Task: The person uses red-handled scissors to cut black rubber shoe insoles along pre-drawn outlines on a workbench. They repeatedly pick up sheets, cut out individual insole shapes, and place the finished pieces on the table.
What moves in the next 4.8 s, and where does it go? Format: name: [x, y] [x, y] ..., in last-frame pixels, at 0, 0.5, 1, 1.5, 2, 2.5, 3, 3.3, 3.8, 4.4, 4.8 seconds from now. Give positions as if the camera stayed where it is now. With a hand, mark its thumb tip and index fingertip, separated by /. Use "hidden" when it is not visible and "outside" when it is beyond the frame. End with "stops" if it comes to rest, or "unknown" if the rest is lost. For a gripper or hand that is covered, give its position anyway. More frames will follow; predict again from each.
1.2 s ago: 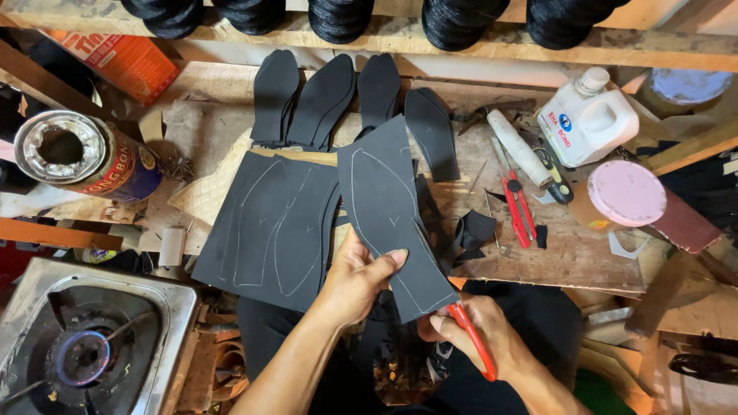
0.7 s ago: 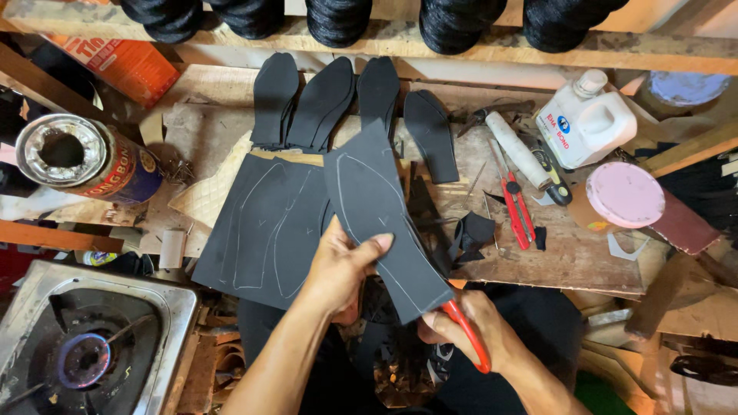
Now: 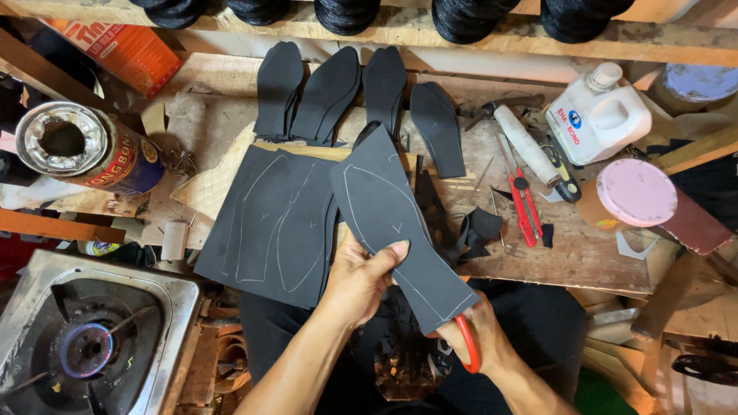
black rubber insole piece: [394, 226] [401, 238] [403, 240] [397, 238] [396, 250] [398, 258] [396, 268] [395, 275] [388, 278] [383, 278] [380, 270]
red-handled scissors: [459, 317] [461, 332] [453, 288] [450, 285] [444, 278] [443, 274] [445, 276] [441, 270] [441, 268] [445, 254] [450, 246]
left hand: [403, 247]/[397, 220] [398, 233]/[384, 198] [397, 231]/[388, 197] [388, 218]/[382, 191] [391, 226]/[389, 195] [396, 222]/[393, 198] [396, 230]/[397, 207] [399, 236]/[401, 210] [399, 242]/[404, 219] [402, 242]/[412, 215] [406, 237]/[418, 208]
right hand: [428, 313]/[430, 315] [427, 294]/[422, 297] [433, 297]/[435, 301] [445, 309]/[452, 316] [432, 295]/[435, 302] [429, 287]/[431, 291] [433, 293]/[444, 304] [430, 288]/[433, 296] [427, 285]/[426, 289] [434, 278]/[438, 283] [440, 270]/[439, 276]

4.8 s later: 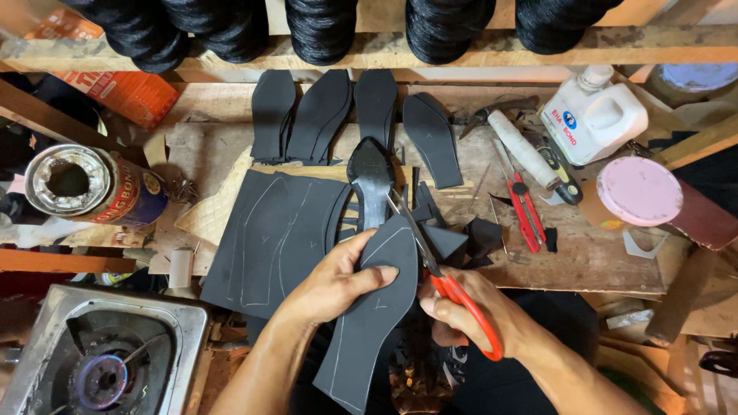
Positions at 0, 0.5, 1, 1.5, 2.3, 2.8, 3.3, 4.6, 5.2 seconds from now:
black rubber insole piece: [369, 311] [345, 318] [347, 270] [333, 238] [325, 225] [328, 220] [344, 227] [374, 237] [371, 247]
red-handled scissors: [442, 280] [457, 295] [484, 284] [445, 288] [456, 307] [457, 310] [448, 304] [449, 303] [450, 310]
left hand: [393, 275]/[406, 241] [379, 295]/[401, 264] [375, 264]/[396, 254] [398, 243]/[390, 230] [389, 256]/[388, 244] [387, 256]/[384, 242] [403, 275]/[401, 257] [400, 274]/[389, 230] [384, 256]/[372, 210]
right hand: [432, 306]/[433, 311] [464, 329]/[468, 329] [481, 317]/[487, 319] [431, 309]/[432, 315] [450, 335]/[456, 338] [447, 334]/[466, 337] [439, 329]/[447, 335] [438, 328]/[453, 338] [440, 335]/[453, 342]

